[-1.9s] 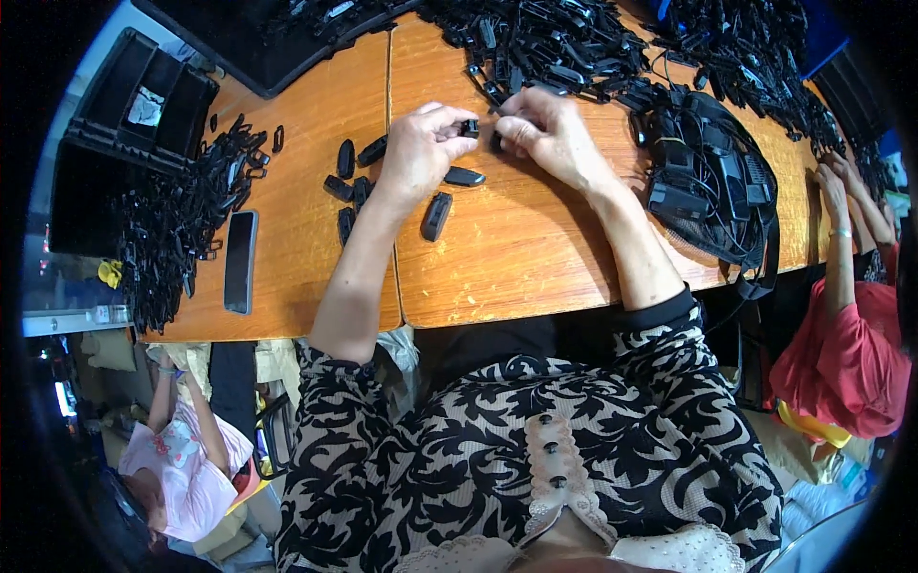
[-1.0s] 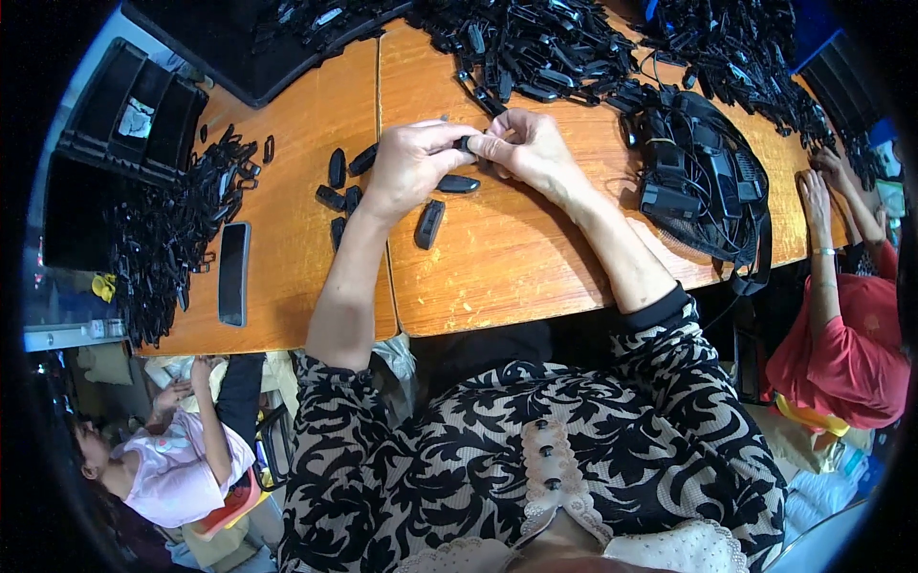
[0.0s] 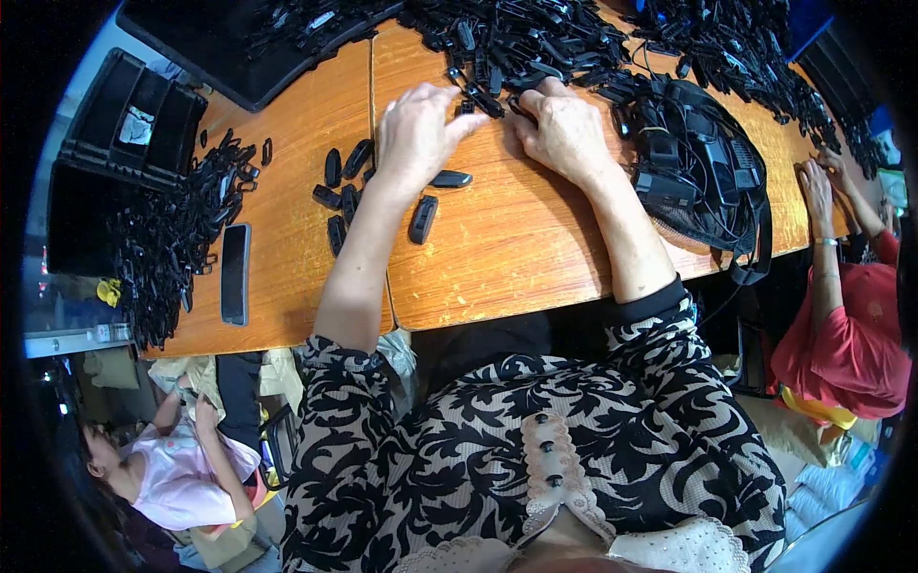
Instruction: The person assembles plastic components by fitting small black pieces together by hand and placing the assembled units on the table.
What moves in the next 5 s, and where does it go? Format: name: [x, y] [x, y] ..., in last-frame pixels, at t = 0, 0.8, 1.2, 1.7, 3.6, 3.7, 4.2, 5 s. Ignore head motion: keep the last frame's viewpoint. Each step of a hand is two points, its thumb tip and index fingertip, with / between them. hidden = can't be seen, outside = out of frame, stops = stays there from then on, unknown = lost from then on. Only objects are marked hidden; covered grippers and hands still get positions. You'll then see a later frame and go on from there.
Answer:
black key fob shell: [463, 110] [456, 139] [463, 140] [442, 147] hidden hidden hidden hidden
black key fob shell: hidden hidden hidden hidden [412, 98] [420, 98] [452, 139] [452, 149]
black plastic frame piece: hidden hidden hidden hidden [486, 117] [484, 122] [466, 142] [468, 119]
left hand: [466, 116]/[455, 94] [462, 155]/[468, 131] [463, 153]/[474, 132] [450, 166]/[466, 139] [409, 106]/[412, 80] [414, 111]/[419, 84] [441, 142]/[456, 126] [436, 134]/[455, 123]
right hand: [517, 116]/[527, 107] [465, 133]/[480, 147] [468, 141]/[491, 151] [453, 160]/[470, 158] [480, 132]/[490, 117] [476, 135]/[482, 122] [465, 137]/[464, 149] [456, 148]/[461, 152]

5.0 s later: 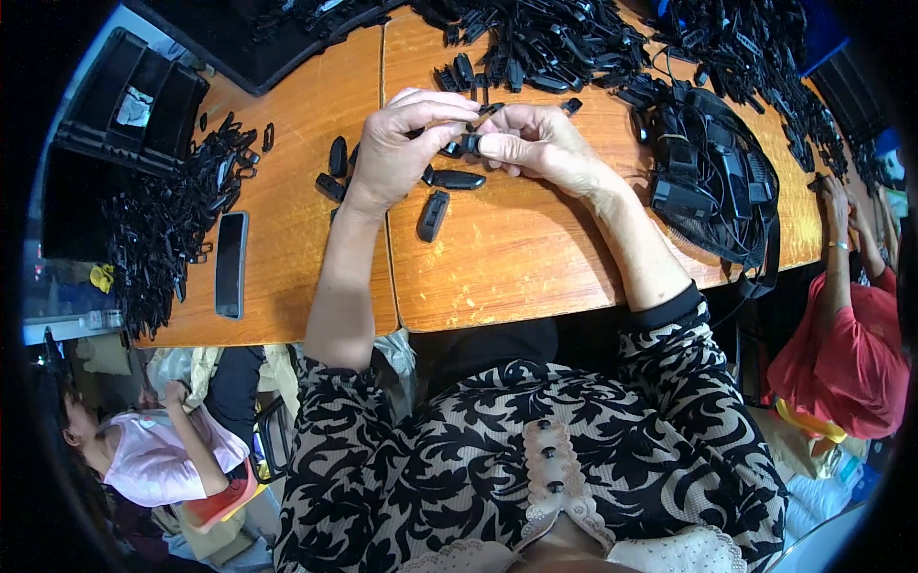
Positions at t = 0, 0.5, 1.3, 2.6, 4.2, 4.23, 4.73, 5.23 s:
black key fob shell: [469, 143] [454, 131] [456, 156] [456, 156] hidden hidden hidden hidden
black key fob shell: [445, 80] [445, 80] [451, 84] [468, 131] stops
black key fob shell: hidden hidden [473, 62] [473, 62] [473, 62] [473, 62] [454, 64] [472, 104]
left hand: [449, 127]/[471, 117] [470, 156]/[473, 128] [439, 95]/[445, 74] [467, 147]/[477, 126] [428, 110]/[435, 91] [426, 90]/[433, 70] [442, 74]/[458, 44] [462, 111]/[487, 87]
right hand: [472, 143]/[475, 148] [466, 131]/[488, 146] [492, 123]/[503, 122] [469, 128]/[485, 130] [491, 126]/[479, 105] [492, 128]/[479, 106] [508, 117]/[508, 108] [485, 109]/[490, 108]

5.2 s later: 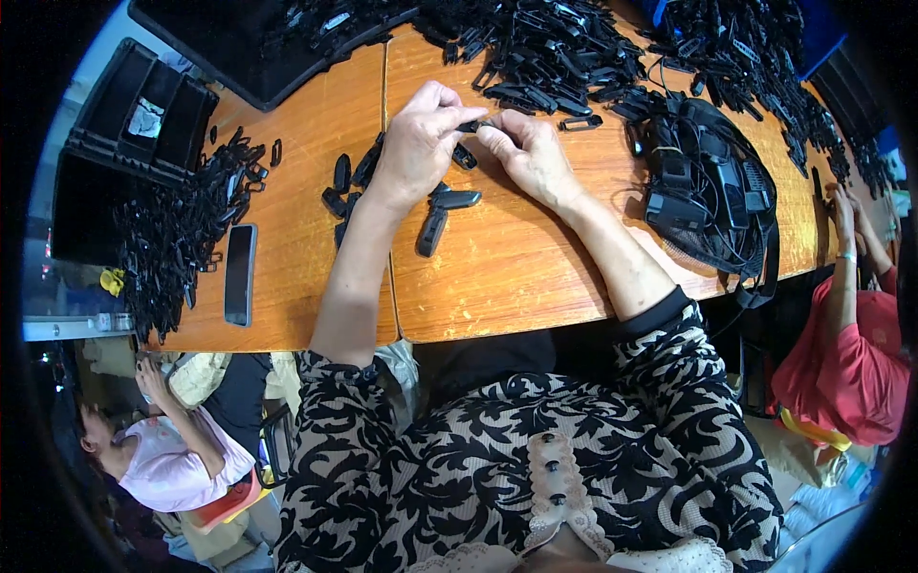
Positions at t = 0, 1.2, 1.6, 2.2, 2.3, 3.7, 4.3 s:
black key fob shell: [456, 199] [456, 199] [439, 193] [408, 182] [403, 185] [411, 182] [411, 182]
black key fob shell: [468, 125] [461, 146] hidden hidden hidden hidden hidden
left hand: [461, 129]/[485, 105] [450, 147]/[476, 129] [491, 190]/[487, 127] [406, 191]/[410, 162] [396, 196]/[400, 167] outside [461, 33]/[450, 13]
right hand: [484, 127]/[489, 125] [468, 147]/[479, 160] [470, 168]/[487, 172] [446, 112]/[455, 106] [463, 115]/[464, 103] [508, 167]/[492, 140] [502, 138]/[502, 130]

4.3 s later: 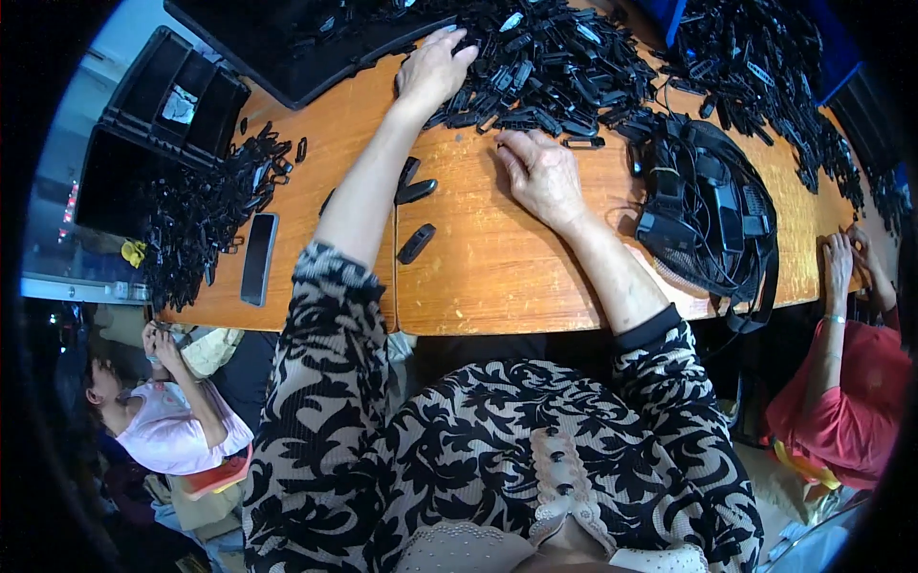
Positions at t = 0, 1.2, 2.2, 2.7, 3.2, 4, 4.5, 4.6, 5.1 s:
black key fob shell: hidden [472, 165] [464, 182] [447, 200] [447, 200] hidden hidden hidden hidden
black key fob shell: hidden hidden hidden [429, 117] [471, 160] [474, 172] [469, 181] [473, 190] [455, 239]
black plastic frame piece: hidden [576, 141] [576, 141] [525, 129] [498, 167] [483, 174] hidden hidden hidden
left hand: [472, 50]/[463, 29] [485, 185]/[480, 159] [466, 193]/[477, 172] [431, 123]/[425, 100] [476, 179]/[470, 157] [484, 190]/[486, 166] [483, 194]/[488, 172] [482, 204]/[490, 179] [443, 170]/[442, 146]
right hand: [503, 153]/[504, 145] [490, 158]/[500, 179] [470, 188]/[492, 204] [545, 159]/[551, 145] [516, 160]/[490, 167] [485, 167]/[494, 189] [476, 180]/[486, 183] [476, 201]/[478, 203] [529, 157]/[527, 143]

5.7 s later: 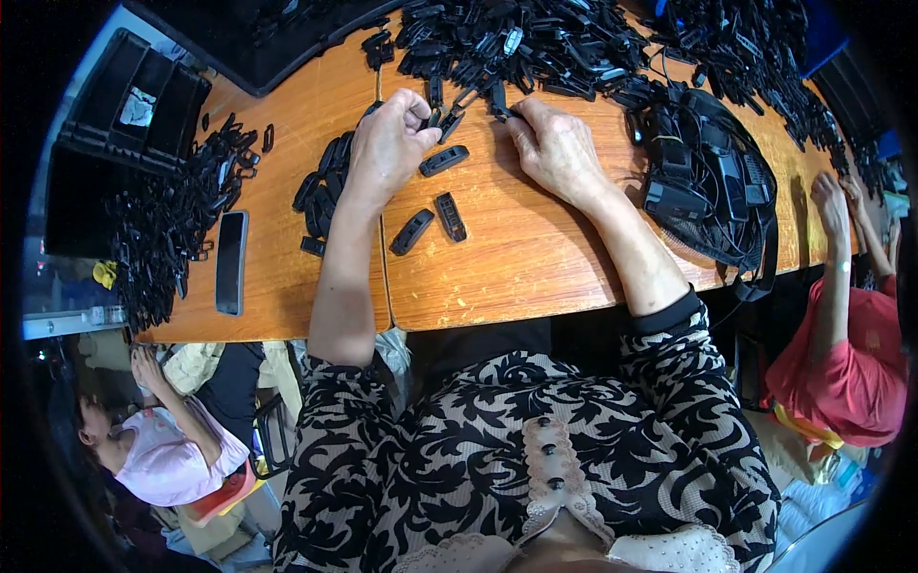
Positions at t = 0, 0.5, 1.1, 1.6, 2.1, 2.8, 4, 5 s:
black key fob shell: [430, 122] [442, 115] [455, 131] [470, 144] [471, 146] hidden hidden hidden
black plastic frame piece: [509, 115] [501, 118] [481, 131] [480, 144] hidden hidden hidden hidden
left hand: [436, 136]/[421, 120] [445, 133]/[434, 108] [467, 145]/[464, 120] [476, 164]/[481, 144] [482, 164]/[491, 143] [422, 152]/[426, 124] [476, 155]/[476, 124] [479, 160]/[483, 139]
right hand: [511, 124]/[522, 120] [502, 123]/[510, 119] [484, 135]/[487, 140] [479, 142]/[487, 154] [474, 142]/[491, 154] [531, 110]/[518, 91] [501, 126]/[503, 129] [485, 145]/[492, 155]

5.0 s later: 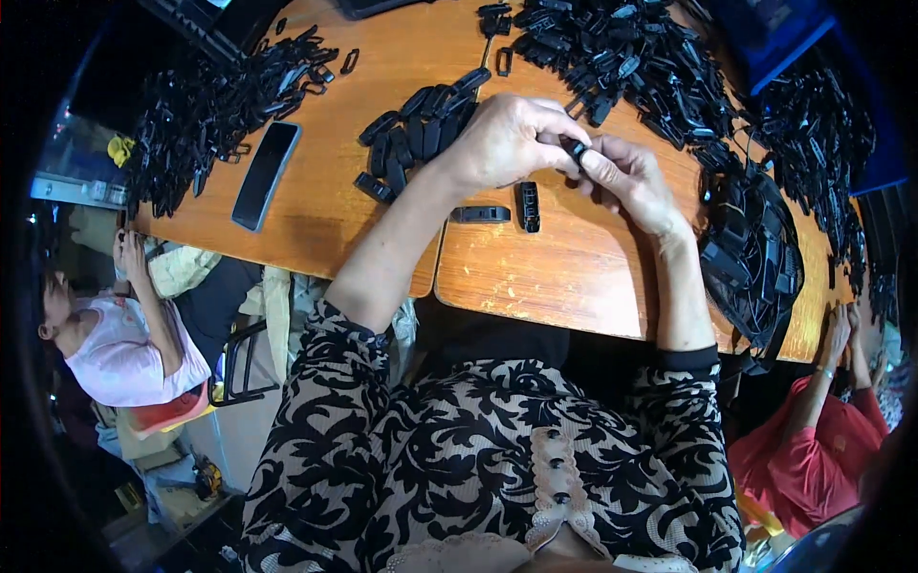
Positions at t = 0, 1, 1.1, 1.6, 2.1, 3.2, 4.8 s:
left hand: [570, 162]/[579, 144] [383, 151]/[399, 140] [358, 160]/[377, 143] [365, 299]/[347, 279] [410, 268]/[376, 246] [414, 269]/[385, 250] [376, 254]/[374, 243]
right hand: [581, 150]/[578, 162] [372, 270]/[356, 189] [368, 270]/[350, 193] [366, 279]/[334, 200] [327, 374]/[295, 329] [304, 294]/[282, 249] [344, 294]/[318, 278]

